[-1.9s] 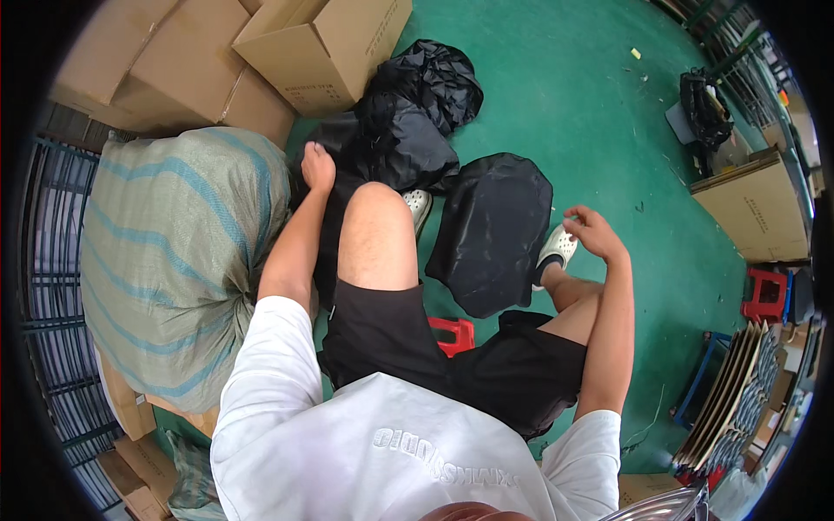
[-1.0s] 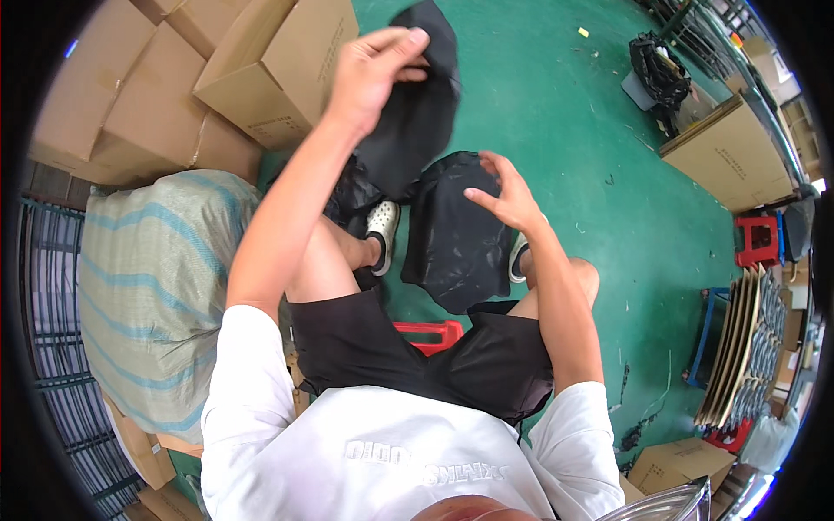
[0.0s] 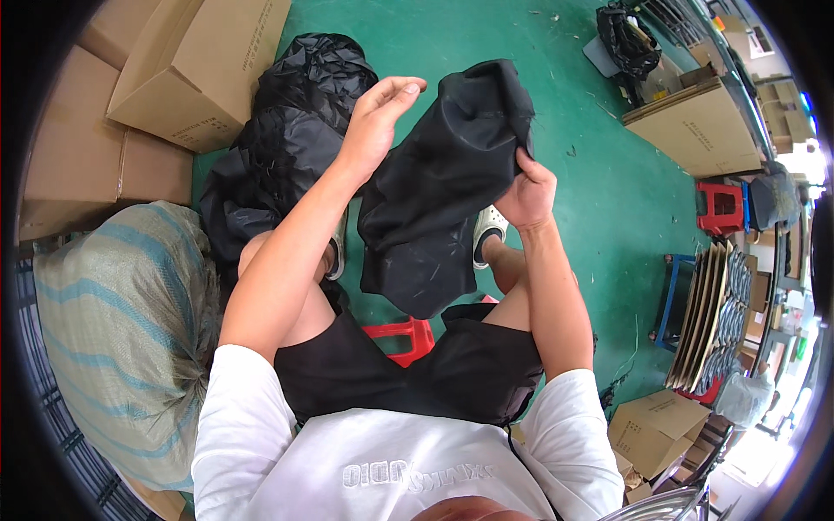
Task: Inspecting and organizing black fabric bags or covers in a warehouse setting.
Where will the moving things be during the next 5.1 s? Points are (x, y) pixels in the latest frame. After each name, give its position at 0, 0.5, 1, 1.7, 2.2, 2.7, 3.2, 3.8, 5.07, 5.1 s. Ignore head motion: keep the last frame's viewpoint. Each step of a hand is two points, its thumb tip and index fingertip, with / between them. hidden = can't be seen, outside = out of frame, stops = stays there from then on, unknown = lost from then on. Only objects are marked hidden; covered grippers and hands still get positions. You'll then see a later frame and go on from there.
black fabric cover: (450, 156) (467, 165) (447, 178) (452, 150) (429, 158) (457, 212) (419, 173) (440, 227) (484, 204) (481, 204)
left hand: (414, 87)/(429, 85) (423, 127)/(449, 118) (385, 97)/(414, 103) (338, 57)/(376, 48) (327, 53)/(348, 48) (457, 198)/(465, 162) (367, 79)/(359, 81) (460, 201)/(455, 188) (415, 137)/(446, 142) (413, 138)/(446, 144)
right hand: (521, 146)/(490, 130) (546, 140)/(514, 124) (554, 175)/(529, 156) (565, 171)/(541, 141) (527, 162)/(519, 151) (460, 187)/(453, 179) (487, 211)/(483, 201) (474, 213)/(472, 206) (599, 176)/(584, 157) (599, 178)/(583, 157)

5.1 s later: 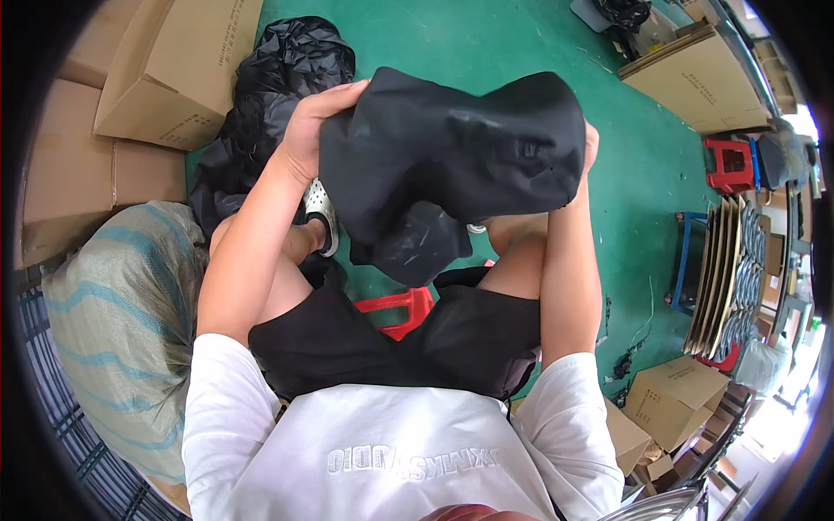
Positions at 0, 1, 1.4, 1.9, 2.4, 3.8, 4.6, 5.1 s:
black fabric cover: (446, 150) (424, 118) (425, 95) (432, 110) (451, 230) (406, 193) stops
left hand: (362, 91)/(400, 92) (326, 56)/(365, 51) (314, 52)/(353, 48) (361, 103)/(382, 77) (357, 244)/(392, 219) (348, 149)/(351, 158) (367, 242)/(370, 249) (364, 241)/(375, 244)
right hand: (581, 113)/(558, 91) (542, 76)/(473, 94) (592, 111)/(526, 63) (539, 123)/(518, 83) (544, 190)/(541, 190) (461, 154)/(471, 168) (471, 229)/(471, 230) (465, 233)/(464, 235)

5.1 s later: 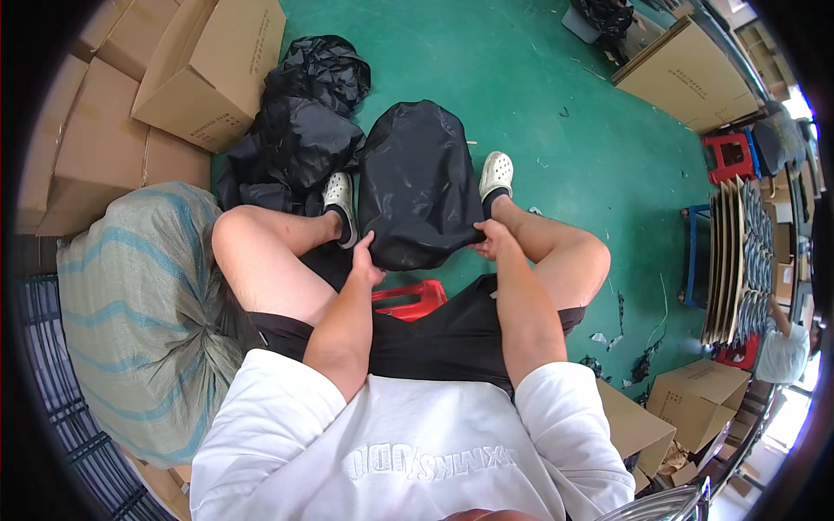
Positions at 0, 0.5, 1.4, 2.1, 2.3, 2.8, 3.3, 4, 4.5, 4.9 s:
black fabric cover: hidden hidden hidden hidden hidden hidden hidden (280, 266) (304, 266) (305, 266)
left hand: (375, 231)/(386, 236) (375, 257)/(389, 263) (364, 263)/(378, 260) (402, 209)/(382, 188) (415, 173)/(401, 144) (411, 140)/(398, 114) (401, 170)/(366, 155) (262, 189)/(262, 190) (327, 296)/(312, 295) (323, 284)/(319, 291)
right hand: (470, 225)/(470, 229) (478, 233)/(475, 245) (485, 244)/(477, 250) (433, 201)/(444, 180) (442, 177)/(452, 147) (422, 141)/(431, 119) (451, 163)/(463, 153) (489, 137)/(486, 136) (504, 147)/(502, 150) (495, 143)/(493, 144)

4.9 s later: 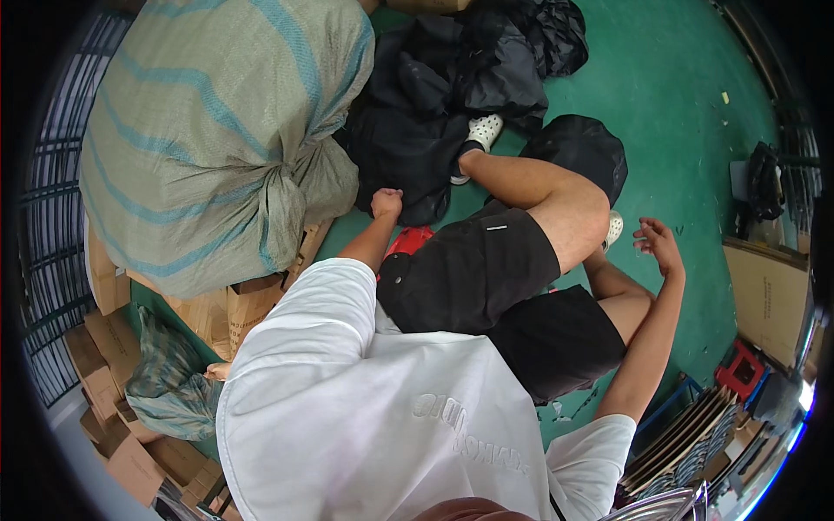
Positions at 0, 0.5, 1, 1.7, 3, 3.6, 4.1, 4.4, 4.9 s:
black fabric cover: (404, 167) (403, 161) (411, 151) (427, 164) (689, 308) (642, 206) (622, 243) (641, 239) (682, 230)
left hand: (404, 193)/(395, 194) (400, 188)/(398, 195) (397, 162)/(393, 167) (389, 113)/(405, 115) (762, 101)/(752, 86) (495, 13)/(518, 21) (608, 201)/(611, 193) (614, 146)/(594, 162) (607, 29)/(630, 72)
right hand: (644, 225)/(639, 221) (625, 202)/(622, 197) (627, 203)/(625, 198) unknown

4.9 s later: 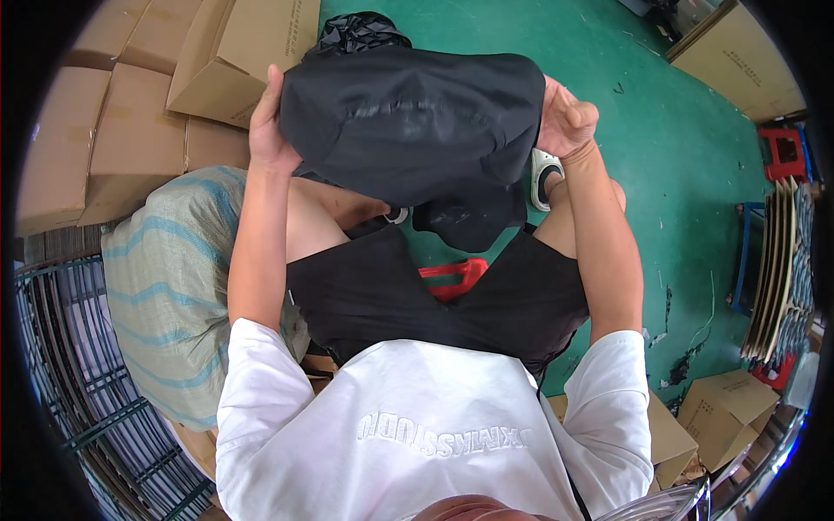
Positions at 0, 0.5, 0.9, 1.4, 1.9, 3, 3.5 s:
black fabric cover: (412, 128) (444, 152) (451, 138) (474, 197) (451, 263) (465, 164) (464, 162)
left hand: (275, 71)/(319, 68) (349, 80)/(370, 91) (401, 76)/(407, 91) (442, 232)/(427, 227) (395, 296)/(387, 285) (432, 100)/(434, 110) (431, 88)/(427, 100)
right hand: (570, 129)/(516, 93) (528, 79)/(514, 81) (516, 75)/(510, 79) (500, 160)/(502, 170) (537, 263)/(546, 262) (506, 103)/(502, 110) (496, 90)/(501, 96)

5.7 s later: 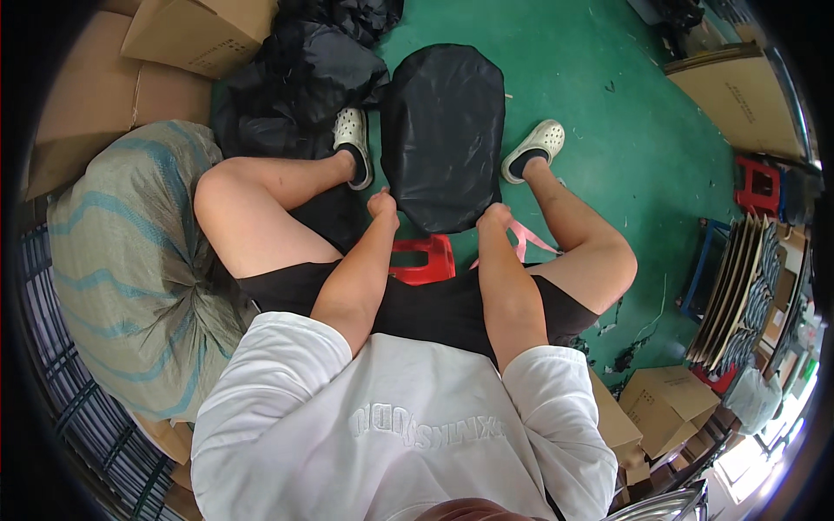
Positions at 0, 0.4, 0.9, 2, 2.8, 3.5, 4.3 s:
black fabric cover: (443, 137) (460, 76) stops
black fabric cover: hidden hidden hidden (310, 194) (317, 194) (288, 210) (514, 23)
left hand: (384, 185)/(387, 192) (378, 135)/(374, 132) (235, 168)/(239, 167) (292, 202)/(275, 206) (279, 170)/(283, 176) (259, 201)/(270, 197) outside
right hand: (512, 205)/(500, 212) (566, 131)/(563, 135) (577, 173)/(585, 174) (580, 147)/(581, 151) (581, 151)/(580, 154) (578, 149)/(578, 152) (578, 92)/(557, 87)

